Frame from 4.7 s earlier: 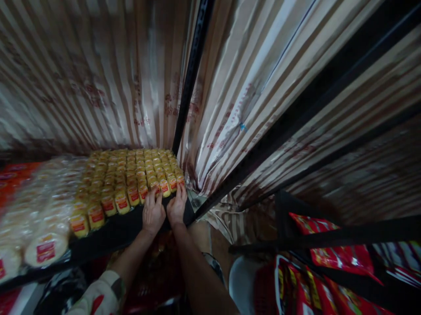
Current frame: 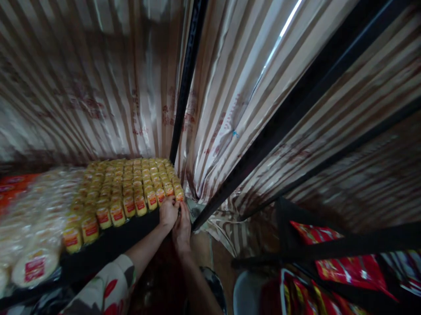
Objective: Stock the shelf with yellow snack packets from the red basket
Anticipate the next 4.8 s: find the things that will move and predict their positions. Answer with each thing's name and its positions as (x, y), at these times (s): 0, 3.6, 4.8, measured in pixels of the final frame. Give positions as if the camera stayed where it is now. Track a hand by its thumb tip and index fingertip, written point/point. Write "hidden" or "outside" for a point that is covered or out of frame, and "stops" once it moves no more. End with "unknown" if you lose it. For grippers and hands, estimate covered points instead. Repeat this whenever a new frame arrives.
yellow snack packet with red label: hidden (129, 291) (171, 200)
left hand: (177, 202)/(177, 200) (128, 278)/(131, 266) (170, 198)/(168, 190)
right hand: (180, 215)/(180, 202) (135, 293)/(130, 286) (178, 217)/(179, 200)

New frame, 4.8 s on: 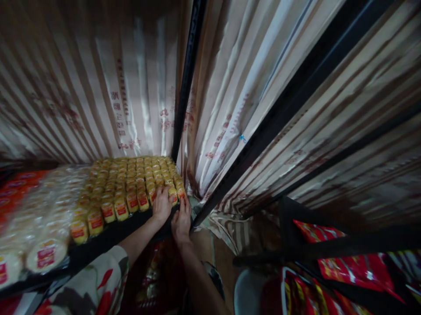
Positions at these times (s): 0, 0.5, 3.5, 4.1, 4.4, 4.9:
yellow snack packet with red label: hidden hidden (140, 277) (153, 213) (161, 200) (163, 201)
left hand: (172, 195)/(170, 187) (169, 196)/(169, 191) (136, 271)/(138, 260) (152, 215)/(152, 204) (159, 202)/(159, 193) (161, 199)/(159, 189)
right hand: (180, 213)/(181, 196) (179, 213)/(179, 195) (143, 280)/(136, 269) (163, 239)/(158, 221) (171, 221)/(169, 203) (171, 217)/(171, 200)

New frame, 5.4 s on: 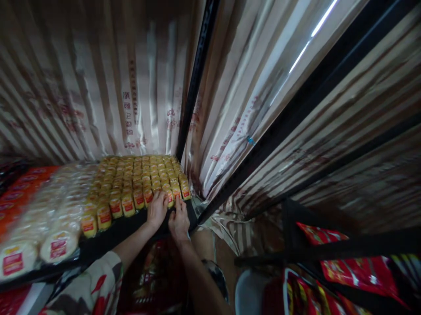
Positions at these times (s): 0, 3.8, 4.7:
yellow snack packet with red label: hidden (155, 242) (159, 199)
left hand: (166, 198)/(168, 198) (146, 245)/(147, 236) (154, 198)/(154, 192)

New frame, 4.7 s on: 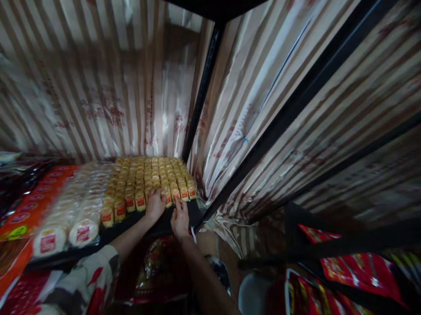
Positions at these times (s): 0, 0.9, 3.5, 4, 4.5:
left hand: (163, 195)/(163, 190) (165, 198)/(167, 199) unknown

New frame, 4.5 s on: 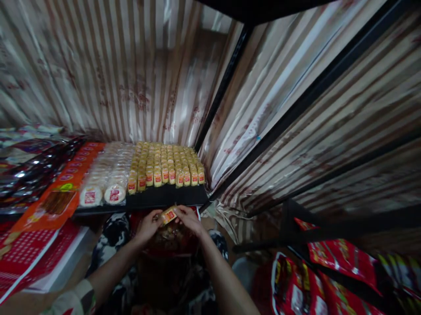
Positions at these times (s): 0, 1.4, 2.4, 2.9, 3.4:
yellow snack packet with red label: (169, 215) (172, 180) stops
left hand: (164, 217)/(163, 213) (170, 178)/(172, 173) (173, 180)/(171, 183) stops
right hand: (172, 209)/(171, 214) (182, 191)/(181, 179) stops

